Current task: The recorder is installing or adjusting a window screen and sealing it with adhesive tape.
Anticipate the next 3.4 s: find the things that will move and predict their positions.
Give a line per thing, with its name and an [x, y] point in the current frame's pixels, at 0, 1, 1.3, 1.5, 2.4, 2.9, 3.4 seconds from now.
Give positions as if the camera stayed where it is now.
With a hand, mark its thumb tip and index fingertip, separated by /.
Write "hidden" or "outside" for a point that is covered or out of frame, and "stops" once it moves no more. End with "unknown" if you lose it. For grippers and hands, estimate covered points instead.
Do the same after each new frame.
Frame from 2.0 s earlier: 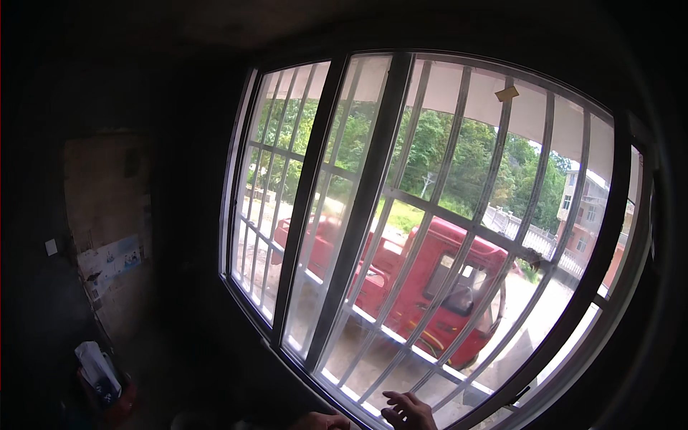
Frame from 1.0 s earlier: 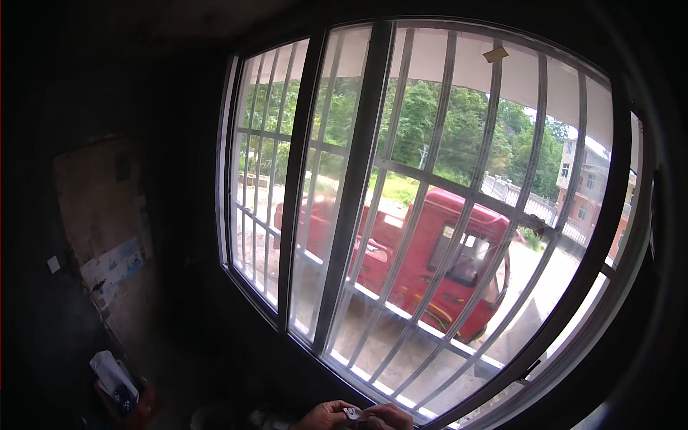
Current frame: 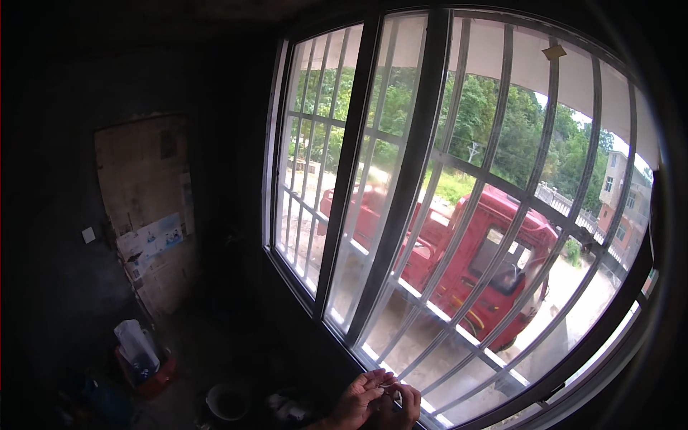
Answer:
small spray can with white top: [382, 396] [394, 387] hidden hidden hidden hidden [238, 405]
toothbrush: [396, 396] [411, 400] [417, 402] [460, 393] hidden hidden hidden
left hand: [383, 388]/[383, 373] [382, 381]/[396, 375] [372, 381]/[396, 379] [398, 412]/[406, 386] [392, 392]/[405, 398] [381, 397]/[390, 401] [247, 412]/[240, 395]
right hand: [389, 395]/[397, 386] [401, 392]/[411, 379] [376, 409]/[389, 388] [409, 384]/[425, 369] [403, 393]/[414, 380] [377, 399]/[393, 380] [483, 402]/[496, 393]

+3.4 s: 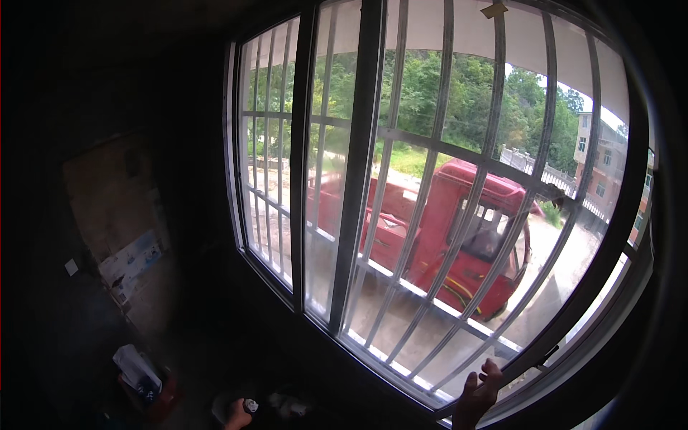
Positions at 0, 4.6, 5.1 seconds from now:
sliding glass window sash without latch: [285, 159] [320, 134] [347, 149]
sliding glass window sash with black latch: [457, 154] [315, 134] [315, 134]
left hand: [259, 413]/[250, 398] [344, 229]/[344, 218] [382, 253]/[380, 242]

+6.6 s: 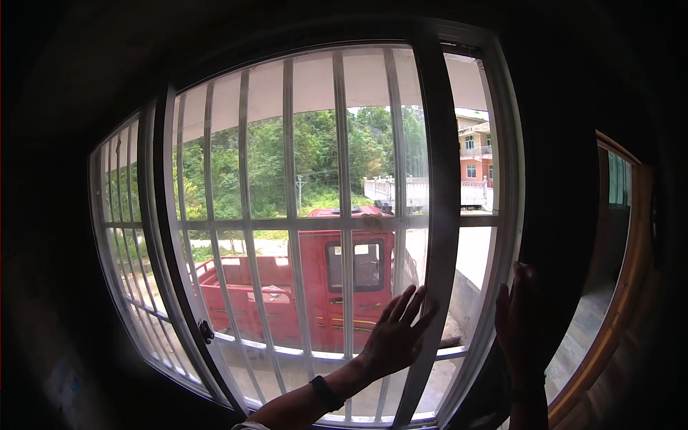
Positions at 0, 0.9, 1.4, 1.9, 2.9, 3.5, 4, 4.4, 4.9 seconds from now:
sliding glass window sash without latch: [285, 231] [302, 226] [309, 229] [307, 222] [306, 220] [314, 221] [313, 228] [314, 225] [313, 217]
left hand: [419, 334]/[435, 300] [257, 282]/[248, 256] unknown
right hand: [505, 288]/[519, 262] [436, 53]/[433, 35] [436, 35]/[439, 30] [440, 28]/[441, 25] [420, 20]/[429, 21] [438, 36]/[433, 21] [443, 46]/[437, 29] [450, 70]/[443, 50] [470, 139]/[464, 100]

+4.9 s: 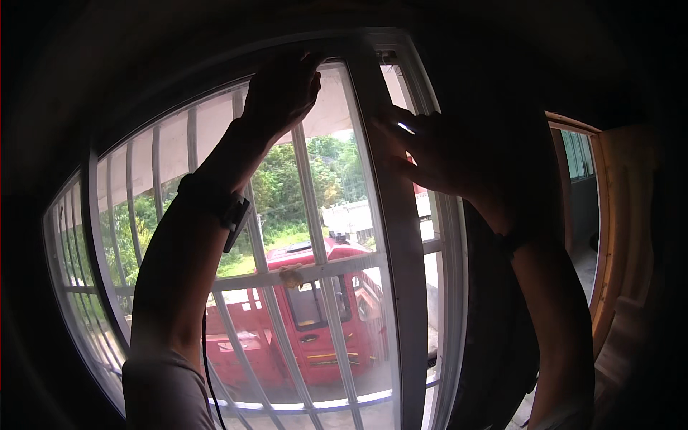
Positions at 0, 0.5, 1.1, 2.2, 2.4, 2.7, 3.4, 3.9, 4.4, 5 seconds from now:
sliding glass window sash without latch: [224, 279] [240, 277] [240, 280] [271, 278] [250, 276] [248, 276] [267, 276] stops
left hand: [318, 73]/[324, 57] [337, 51]/[328, 46] [327, 42]/[315, 44] [329, 40]/[318, 39] [325, 41]/[318, 39] [321, 43]/[316, 42] [324, 43]/[317, 36] [328, 43]/[323, 35] [325, 41]/[322, 42] [328, 47]/[333, 41]
right hand: [391, 160]/[376, 117] [392, 158]/[385, 125] [392, 161]/[380, 122] [391, 160]/[379, 121] [393, 161]/[381, 121] [393, 165]/[381, 123] [396, 163]/[385, 125] [395, 163]/[382, 125] [391, 163]/[380, 124] [394, 163]/[390, 124]

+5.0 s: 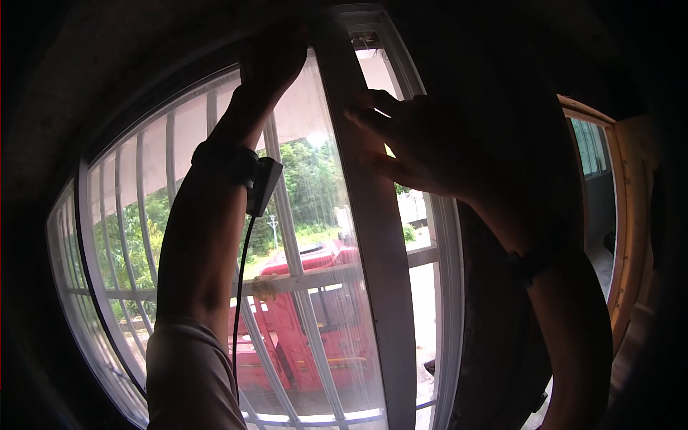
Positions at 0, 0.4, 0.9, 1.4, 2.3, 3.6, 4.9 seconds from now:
sliding glass window sash without latch: [237, 287] [234, 288] [231, 289] [233, 289] [227, 291] [204, 289] [243, 287]
left hand: [298, 36]/[305, 30] [293, 36]/[298, 34] [294, 38]/[300, 34] [303, 38]/[300, 33] [298, 37]/[292, 37] [312, 62]/[329, 36] [326, 40]/[339, 25]
right hand: [372, 157]/[362, 111] [370, 156]/[354, 112] [373, 156]/[355, 112] [371, 159]/[358, 118] [368, 157]/[356, 116] [381, 193]/[362, 175] [387, 163]/[397, 163]

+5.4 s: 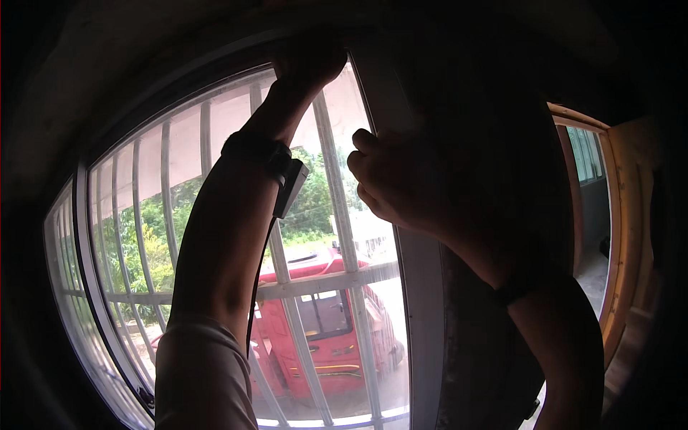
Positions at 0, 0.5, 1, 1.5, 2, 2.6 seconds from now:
sliding glass window sash without latch: [239, 290] [243, 292] [231, 295] [224, 296] [211, 297] [212, 297]
left hand: [329, 48]/[333, 40] [346, 51]/[329, 38] [324, 70]/[323, 53] [142, 196]/[131, 178] [92, 254]/[77, 234] [94, 270]/[78, 258]
right hand: [371, 172]/[383, 174] [369, 170]/[382, 174] [369, 174]/[381, 171] [387, 161]/[382, 148] [405, 164]/[373, 133] [358, 126]/[352, 111]

